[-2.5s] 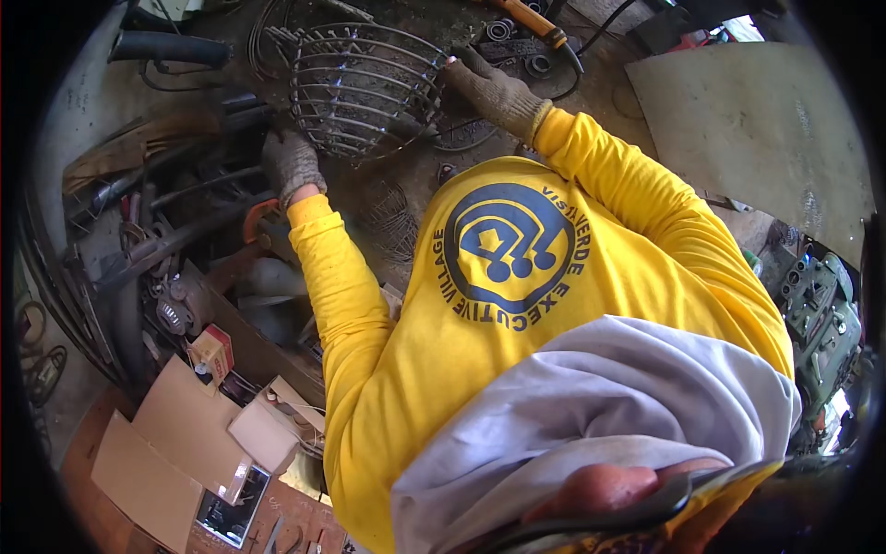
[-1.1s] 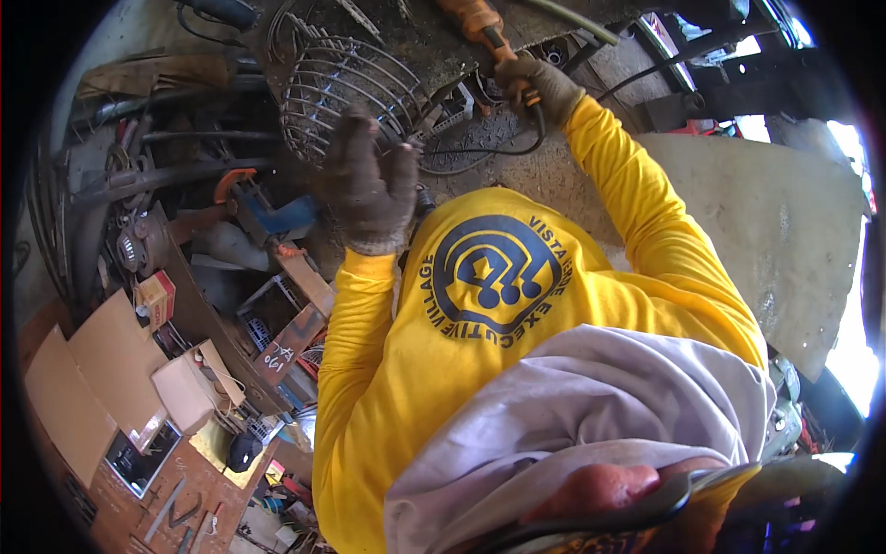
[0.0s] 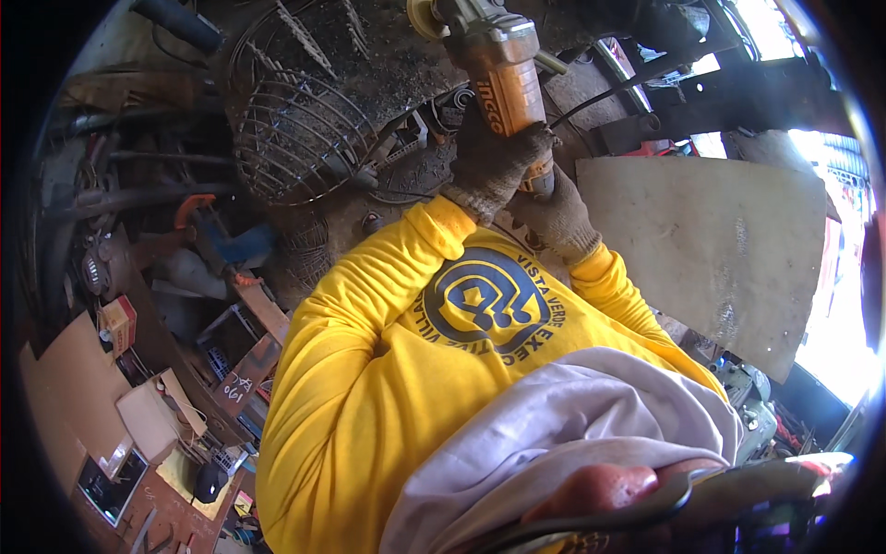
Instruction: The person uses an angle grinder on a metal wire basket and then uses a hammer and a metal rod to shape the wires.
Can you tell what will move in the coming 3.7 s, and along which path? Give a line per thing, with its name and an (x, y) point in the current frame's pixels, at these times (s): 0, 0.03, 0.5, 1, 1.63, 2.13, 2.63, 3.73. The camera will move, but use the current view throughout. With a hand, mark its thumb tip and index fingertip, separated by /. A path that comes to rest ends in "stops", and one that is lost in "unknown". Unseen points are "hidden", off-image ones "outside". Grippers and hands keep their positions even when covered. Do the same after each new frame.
metal wire basket: (302, 136) (302, 136) (302, 136) (302, 136) (338, 154) (334, 170) (330, 185) (272, 183)
orange angle grinder: (504, 80) (503, 82) (508, 97) (519, 110) (503, 166) (471, 206) (477, 219) (483, 210)
left hand: (550, 139)/(508, 103) (551, 141)/(508, 103) (549, 148)/(502, 107) (553, 163)/(524, 116) (312, 104)/(258, 86) unknown
right hand: (505, 205)/(513, 168) (505, 205)/(513, 169) (505, 209)/(509, 177) (508, 145)/(503, 105) (493, 196)/(500, 157) (475, 241)/(469, 189) (482, 250)/(474, 203) (472, 243)/(483, 200)

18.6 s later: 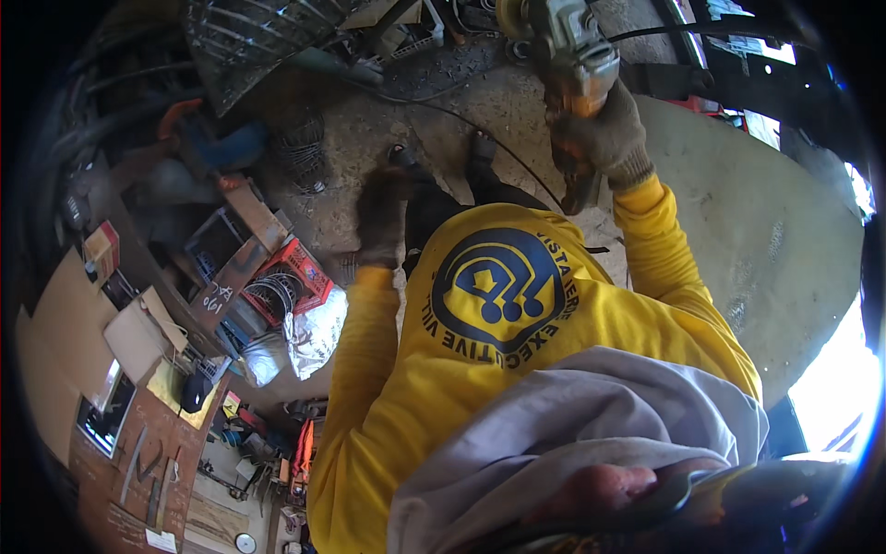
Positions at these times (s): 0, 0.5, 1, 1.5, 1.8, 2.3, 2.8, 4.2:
metal wire basket: (256, 36) (256, 36) (256, 36) (256, 36) outside (261, 45) (271, 37) (241, 75)
orange angle grinder: (581, 83) (556, 44) (524, 8) outside outside outside outside outside
left hand: (406, 185)/(402, 177) (555, 164)/(532, 125) (537, 134)/(544, 106) (519, 75)/(488, 52) outside (271, 9)/outside outside (306, 43)/(292, 24)
right hand: (556, 116)/(570, 72) (534, 46)/(565, 20) outside outside outside outside outside outside

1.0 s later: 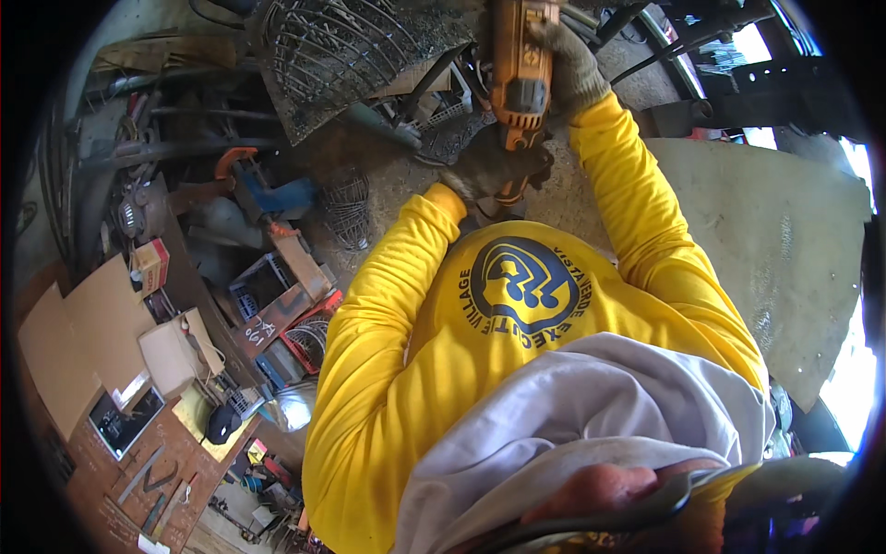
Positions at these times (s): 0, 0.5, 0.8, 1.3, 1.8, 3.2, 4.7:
metal wire basket: (332, 53) (332, 53) (365, 52) (322, 97) (331, 91) (304, 121) (319, 75)
orange angle grinder: (522, 62) (481, 26) (479, 37) (460, 22) (470, 27) (454, 16) (474, 9)
left hand: (545, 160)/(550, 141) (527, 116)/(503, 103) (381, 28)/outside (336, 67)/(321, 42) (388, 55)/(366, 39) (363, 98)/(350, 82) (261, 95)/(307, 52)
right hand: (539, 22)/(496, 1) (456, 4)/outside outside (436, 8)/(452, 3) (461, 34)/(472, 13) (454, 43)/(475, 5) (384, 76)/(359, 14)

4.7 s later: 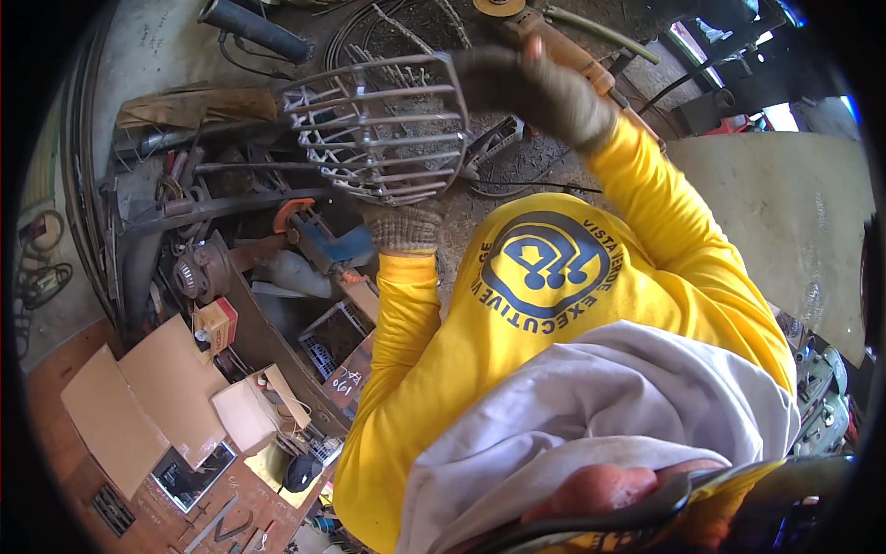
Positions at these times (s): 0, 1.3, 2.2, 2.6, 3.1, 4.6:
metal wire basket: (378, 127) (479, 156) (458, 181) (445, 181) (417, 183) (412, 171)
left hand: (326, 162)/(369, 110) (446, 171)/(378, 144) (442, 190)/(393, 214) (432, 199)/(386, 213) (438, 217)/(366, 211) (344, 172)/(330, 186)
right hand: (465, 133)/(429, 68) (527, 196)/(490, 173) (502, 197)/(473, 175) (491, 203)/(461, 179) (487, 218)/(459, 199) (497, 171)/(483, 117)

